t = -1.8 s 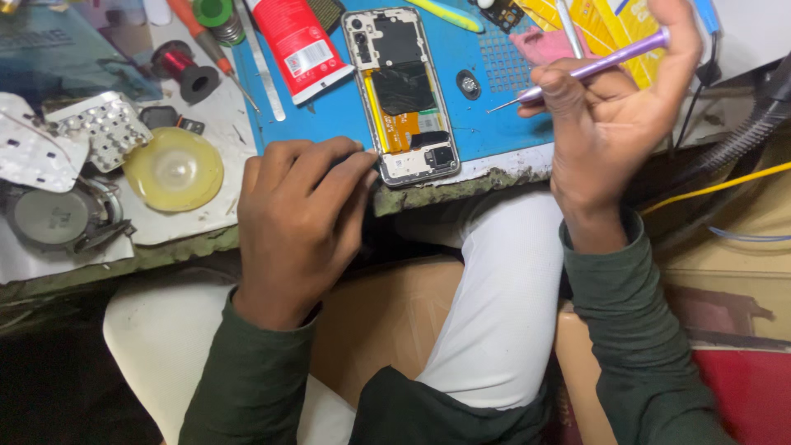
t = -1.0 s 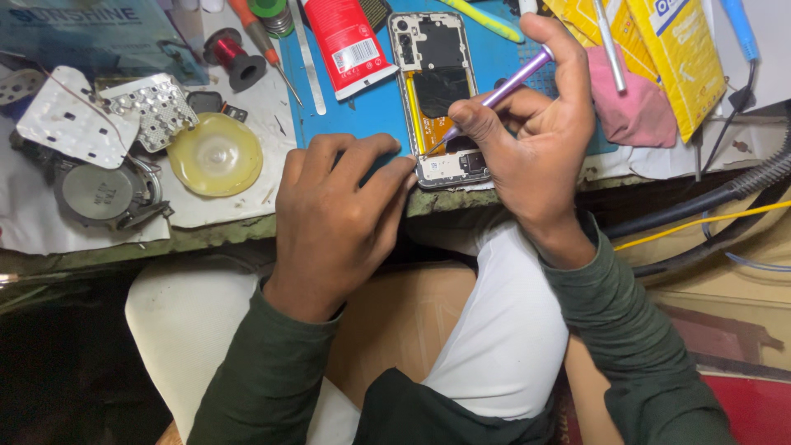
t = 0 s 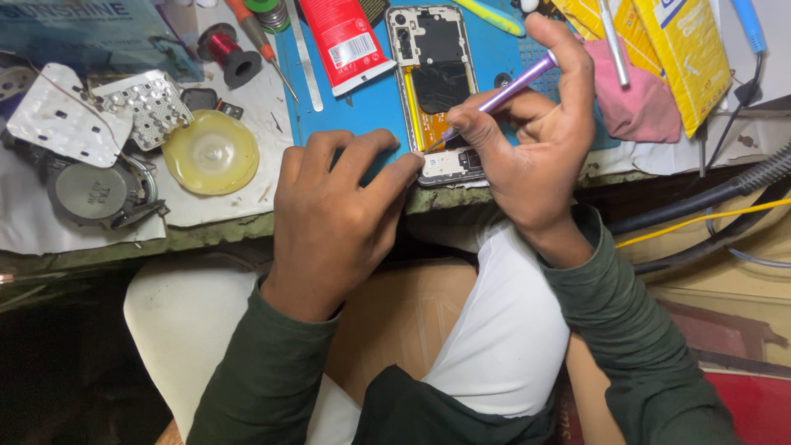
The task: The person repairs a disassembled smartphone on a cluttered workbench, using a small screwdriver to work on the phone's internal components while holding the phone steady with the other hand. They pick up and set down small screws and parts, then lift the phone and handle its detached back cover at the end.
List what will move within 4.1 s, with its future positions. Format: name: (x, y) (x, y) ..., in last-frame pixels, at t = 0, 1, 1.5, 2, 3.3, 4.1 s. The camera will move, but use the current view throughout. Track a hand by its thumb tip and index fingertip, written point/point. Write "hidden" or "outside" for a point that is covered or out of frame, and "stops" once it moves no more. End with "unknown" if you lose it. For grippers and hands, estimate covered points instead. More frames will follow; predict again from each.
purple precision screwdriver: (499, 98) (506, 109) (507, 112) (511, 116) (503, 131) (502, 129)
left hand: (401, 190)/(413, 157) (399, 190)/(415, 155) (401, 185)/(414, 153) (413, 176)/(410, 146) (396, 185)/(414, 148) (397, 182)/(408, 150)
right hand: (455, 113)/(539, 23) (461, 122)/(555, 49) (462, 121)/(558, 48) (466, 126)/(572, 59) (466, 142)/(553, 82) (466, 139)/(555, 78)

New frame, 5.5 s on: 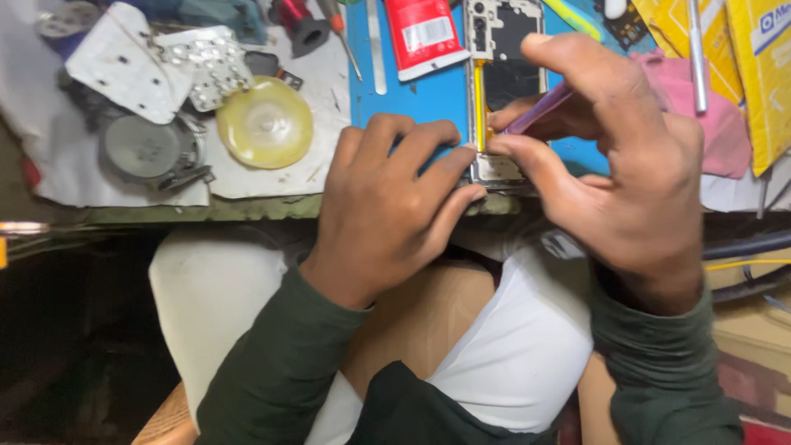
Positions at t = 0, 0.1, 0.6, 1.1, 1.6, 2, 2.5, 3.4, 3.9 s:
purple precision screwdriver: (534, 112) (548, 108) (543, 115) (534, 109) (534, 115) (691, 123) (698, 123) (651, 114) (608, 113)
left hand: (476, 197)/(468, 152) (478, 193)/(471, 147) (479, 192)/(473, 143) (481, 191)/(477, 143) (480, 193)/(477, 145) (492, 194)/(508, 153) (512, 184)/(523, 159) (509, 177)/(518, 150) (500, 176)/(506, 151)
right hand: (495, 134)/(541, 37) (492, 123)/(569, 22) (492, 137)/(557, 54) (502, 144)/(550, 75) (499, 132)/(548, 67) (628, 114)/(776, 57) (672, 124)/(763, 82) (619, 116)/(698, 64) (573, 116)/(651, 65)

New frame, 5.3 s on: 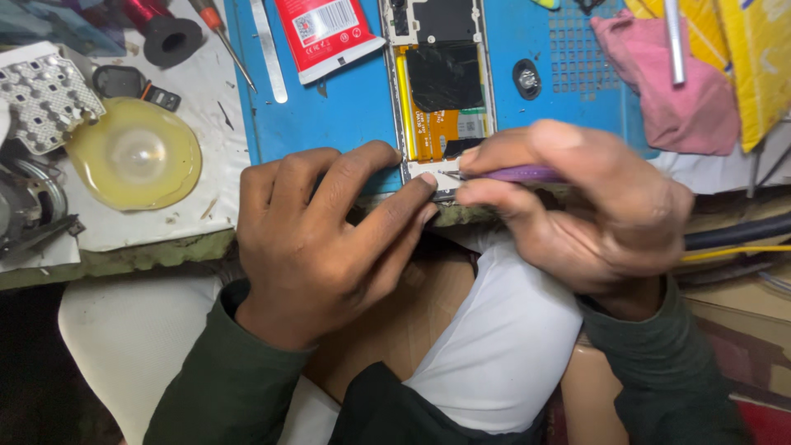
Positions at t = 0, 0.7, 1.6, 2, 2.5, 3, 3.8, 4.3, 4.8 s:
purple precision screwdriver: (513, 174) (555, 140) (553, 138) (557, 157) (553, 161) (548, 127) (549, 140) (481, 155) (481, 145)
left hand: (419, 209)/(423, 174) (399, 230)/(392, 206) (407, 225)/(397, 201) (407, 223)/(396, 199) (403, 225)/(392, 200) (401, 223)/(394, 199) (404, 223)/(394, 202) (403, 229)/(396, 204) (395, 226)/(388, 199)
right hand: (477, 190)/(561, 121) (524, 137)/(623, 79) (524, 138)/(619, 77) (513, 153)/(631, 102) (501, 155)/(653, 96) (506, 119)/(618, 52) (505, 143)/(631, 78) (444, 167)/(490, 80) (458, 172)/(490, 107)

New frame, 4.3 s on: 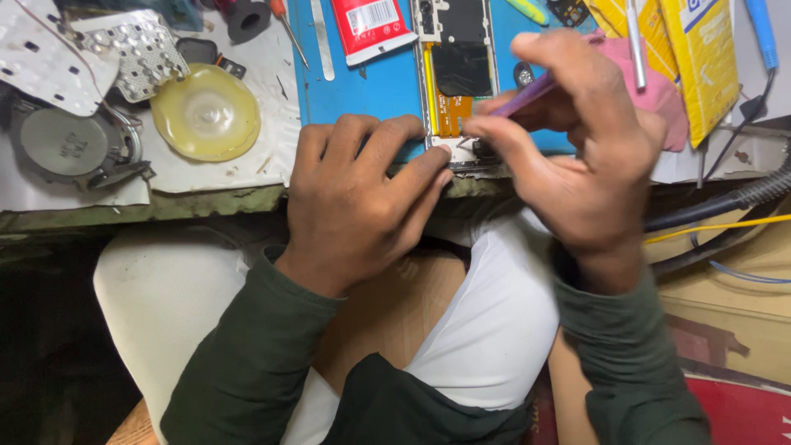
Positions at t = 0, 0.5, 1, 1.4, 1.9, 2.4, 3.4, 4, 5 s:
purple precision screwdriver: (514, 103) (511, 100) (516, 105) (507, 103) (506, 101) (504, 107) (679, 75) (649, 74) (642, 52)
opened smartphone with exposed internals: (457, 77) (457, 77) (457, 77) (457, 77) (457, 77) (457, 77) (457, 77) (457, 77) (469, 104)
left hand: (442, 173)/(439, 151) (434, 173)/(432, 148) (442, 173)/(437, 147) (441, 171)/(437, 145) (435, 172)/(433, 148) (440, 174)/(439, 149) (470, 180)/(473, 140) (490, 185)/(483, 132) (496, 192)/(509, 154)
right hand: (480, 119)/(528, 41) (488, 127)/(523, 65) (471, 120)/(528, 53) (465, 136)/(524, 57) (474, 135)/(517, 67) (457, 107)/(517, 34) (647, 69)/(749, 34) (621, 76)/(705, 27) (615, 49)/outside

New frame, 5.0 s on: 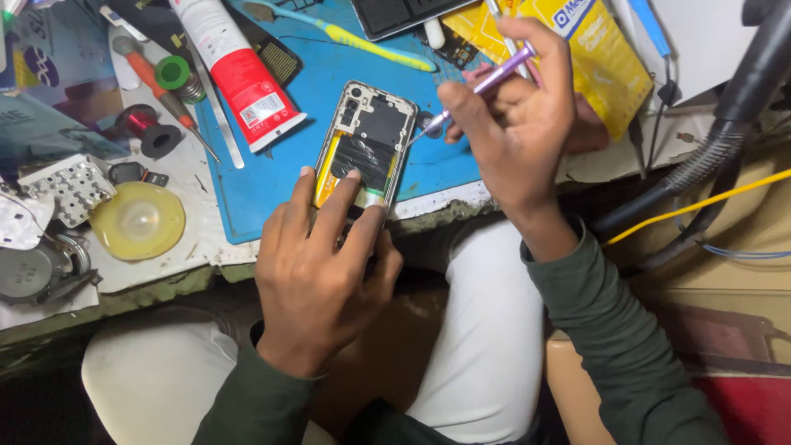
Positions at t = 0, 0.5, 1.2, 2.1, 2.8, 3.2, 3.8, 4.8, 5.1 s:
purple precision screwdriver: (480, 89) (450, 85) (449, 101) (370, 106) (376, 94) (370, 115) (390, 106) (379, 101) (372, 100)
opened smartphone with exposed internals: (361, 161) (353, 157) (351, 157) (339, 160) (343, 155) (344, 157) (341, 156) stops
left hand: (379, 239)/(374, 205) (357, 230)/(352, 198) (356, 229)/(348, 201) (344, 232)/(334, 206) (351, 229)/(341, 203) (352, 230)/(343, 205) (350, 229)/(337, 202) (348, 230)/(337, 204) (353, 231)/(343, 206)
right hand: (452, 93)/(506, 35) (419, 82)/(466, 30) (410, 108)/(469, 39) (333, 113)/(353, 32) (356, 109)/(365, 26) (350, 136)/(351, 54) (363, 122)/(382, 53) (365, 125)/(373, 45) (357, 131)/(366, 48)

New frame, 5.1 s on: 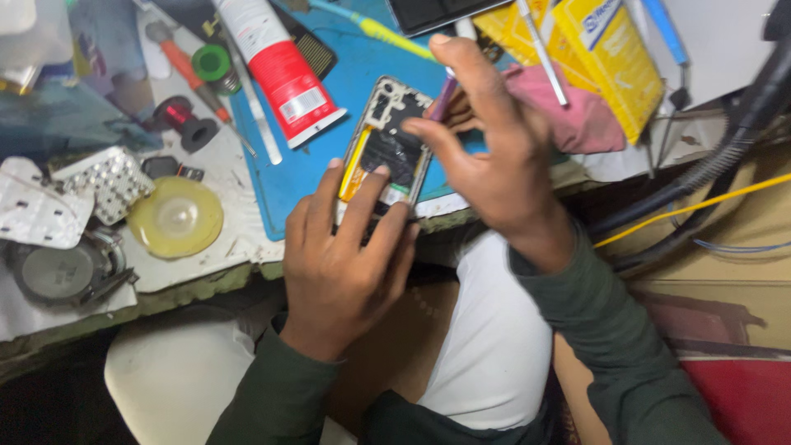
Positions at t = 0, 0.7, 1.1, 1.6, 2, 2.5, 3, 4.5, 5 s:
purple precision screwdriver: (442, 100) (569, 80) (543, 89) (511, 99) (487, 106) (482, 132) hidden hidden (497, 135)
opened smartphone with exposed internals: (386, 156) (367, 161) (367, 157) (364, 161) (359, 164) stops
left hand: (407, 228)/(399, 203) (400, 222)/(392, 201) (395, 225)/(386, 201) (390, 230)/(380, 209) (386, 243)/(373, 219) (380, 246)/(366, 225) (379, 244)/(366, 226) (379, 259)/(364, 238) (377, 259)/(360, 242)
right hand: (416, 130)/(453, 51) (536, 91)/(546, 62) (471, 132)/(475, 116) (469, 122)/(476, 116) (465, 126)/(464, 110) (468, 151)/(452, 128) (464, 135)/(456, 129) (470, 139)/(476, 132) (482, 142)/(487, 128)

